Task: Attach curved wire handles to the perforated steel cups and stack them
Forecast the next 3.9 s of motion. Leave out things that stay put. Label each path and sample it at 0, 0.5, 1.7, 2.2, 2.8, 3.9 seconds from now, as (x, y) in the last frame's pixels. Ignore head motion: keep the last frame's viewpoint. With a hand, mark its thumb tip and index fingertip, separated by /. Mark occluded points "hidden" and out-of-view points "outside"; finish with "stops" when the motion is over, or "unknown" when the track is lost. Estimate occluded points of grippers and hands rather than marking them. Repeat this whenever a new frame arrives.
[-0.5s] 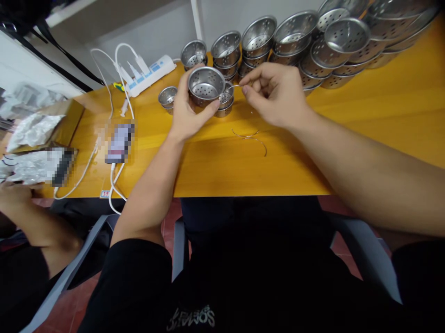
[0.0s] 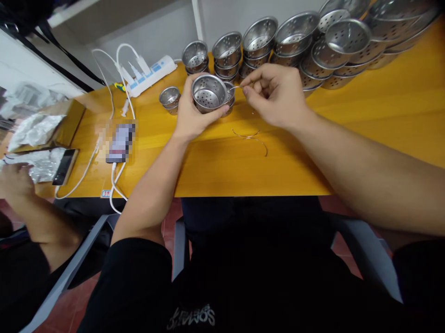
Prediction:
perforated steel cup: (209, 93) (221, 100) (225, 102) (227, 106) (225, 103) (232, 78)
curved wire handle: (237, 87) (238, 84) (232, 91) (233, 100) (232, 89) hidden
left hand: (226, 113)/(210, 73) (229, 123)/(220, 83) (235, 117)/(229, 90) (237, 122)/(230, 93) (231, 123)/(227, 90) (226, 115)/(213, 69)
right hand: (231, 90)/(239, 92) (232, 87)/(236, 88) (227, 94)/(229, 97) (224, 111)/(239, 104) (230, 94)/(233, 96) (233, 100)/(237, 93)

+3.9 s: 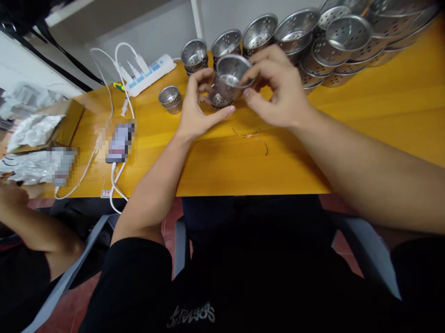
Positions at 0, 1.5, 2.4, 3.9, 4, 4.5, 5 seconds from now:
perforated steel cup: (232, 76) (228, 86) (209, 77) (211, 71) stops
perforated steel cup: (220, 96) (223, 100) (210, 91) (211, 86) stops
perforated steel cup: hidden (223, 109) (213, 100) (212, 96) stops
perforated steel cup: (169, 95) (169, 95) (169, 95) hidden (172, 96) (172, 97) (173, 83)
curved wire handle: (243, 134) (243, 134) (243, 134) (246, 123) (246, 121) (242, 116) (243, 91)
left hand: (226, 114)/(213, 67) (228, 108)/(218, 81) (215, 97)/(204, 98) unknown
right hand: (233, 98)/(237, 92) (225, 98)/(224, 71) (222, 112)/(218, 102) (257, 138)/(264, 136) (256, 139)/(264, 136) (253, 128)/(254, 125) (241, 97)/(235, 100)

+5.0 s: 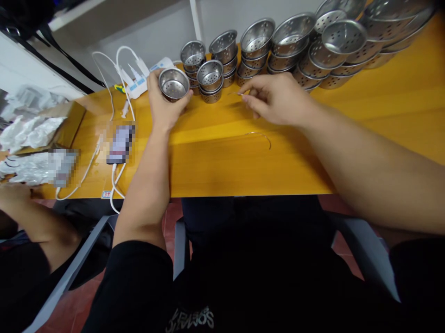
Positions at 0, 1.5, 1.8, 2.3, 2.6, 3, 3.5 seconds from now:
perforated steel cup: (173, 85) (223, 105) (224, 107) (225, 106) (223, 105) (220, 103) (226, 92)
curved wire handle: (241, 93) (231, 97) (232, 103) (230, 103) (231, 92) hidden hidden
left hand: (193, 91)/(168, 77) (234, 116)/(227, 97) (234, 127)/(228, 96) (240, 121)/(228, 96) (235, 121)/(226, 93) (231, 120)/(222, 90) (222, 116)/(212, 82)
right hand: (240, 99)/(234, 102) (221, 92)/(222, 99) (221, 104)/(237, 103) (214, 107)/(217, 102) (223, 93)/(225, 91) (227, 112)/(217, 110) (232, 107)/(229, 103)

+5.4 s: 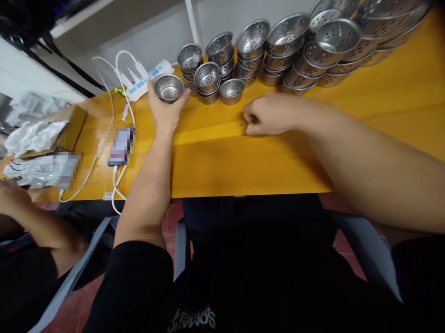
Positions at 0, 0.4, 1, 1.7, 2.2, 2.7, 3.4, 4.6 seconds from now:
perforated steel cup: (169, 89) (186, 91) (213, 95) (220, 103) (219, 104) (223, 106) (222, 104) (222, 112)
curved wire handle: (244, 118) (236, 100) (238, 81) (231, 90) (232, 91) (233, 86) (232, 95) (228, 107)
right hand: (250, 131)/(253, 124) (237, 109)/(233, 107) (226, 86)/(237, 89) (222, 93)/(229, 97) (224, 94)/(230, 96) (225, 90)/(231, 92) (219, 101)/(230, 103) (230, 111)/(233, 109)

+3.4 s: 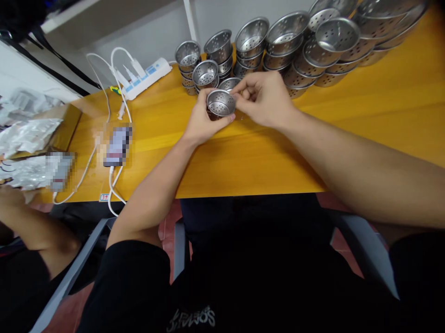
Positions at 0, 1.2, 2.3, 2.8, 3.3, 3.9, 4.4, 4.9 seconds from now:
perforated steel cup: (221, 104) (221, 111) (219, 105) (217, 104) (227, 84) (233, 81) (234, 77) (232, 82)
curved wire handle: (232, 94) (228, 106) (226, 95) hidden hidden hidden hidden hidden
left hand: (232, 118)/(219, 91) (227, 121)/(227, 102) (229, 118)/(220, 94) (227, 117)/(218, 90) (230, 116)/(221, 89) (229, 121)/(218, 94) (233, 128)/(227, 107) (232, 129)/(229, 109)
right hand: (218, 100)/(229, 102) (230, 110)/(232, 108) (222, 104)/(227, 98) (226, 115)/(217, 113) (229, 101)/(232, 96) (230, 93)/(237, 90) (230, 88)/(236, 87) (229, 92)/(231, 85)

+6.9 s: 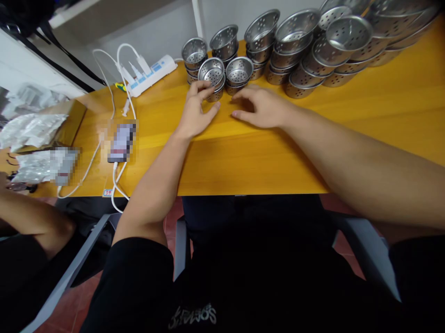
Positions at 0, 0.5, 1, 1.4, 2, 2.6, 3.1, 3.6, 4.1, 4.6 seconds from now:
perforated steel cup: (211, 72) (231, 73) (223, 97) (220, 100) (224, 105) (220, 106) (192, 98) (166, 101) stops
perforated steel cup: (216, 96) (216, 96) (216, 96) (216, 96) (216, 96) (216, 96) (216, 96) (216, 96) (211, 103) (211, 104)
curved wire handle: hidden hidden hidden hidden hidden (233, 107) (234, 114) (252, 129) stops
left hand: (223, 106)/(216, 92) (228, 110)/(232, 95) (230, 117)/(223, 78) (229, 118)/(227, 85) (233, 122)/(231, 92) (231, 126)/(224, 94) (202, 110)/(190, 86) (178, 97)/(161, 90) (215, 109)/(208, 100) (223, 106)/(209, 75)
right hand: (226, 115)/(227, 103) (227, 100)/(229, 72) (224, 122)/(215, 103) (221, 120)/(223, 111) (221, 114)/(236, 112) (225, 118)/(236, 114) (231, 130)/(238, 121) (242, 119)/(249, 117) (236, 115)/(239, 115) (228, 108)/(225, 100)

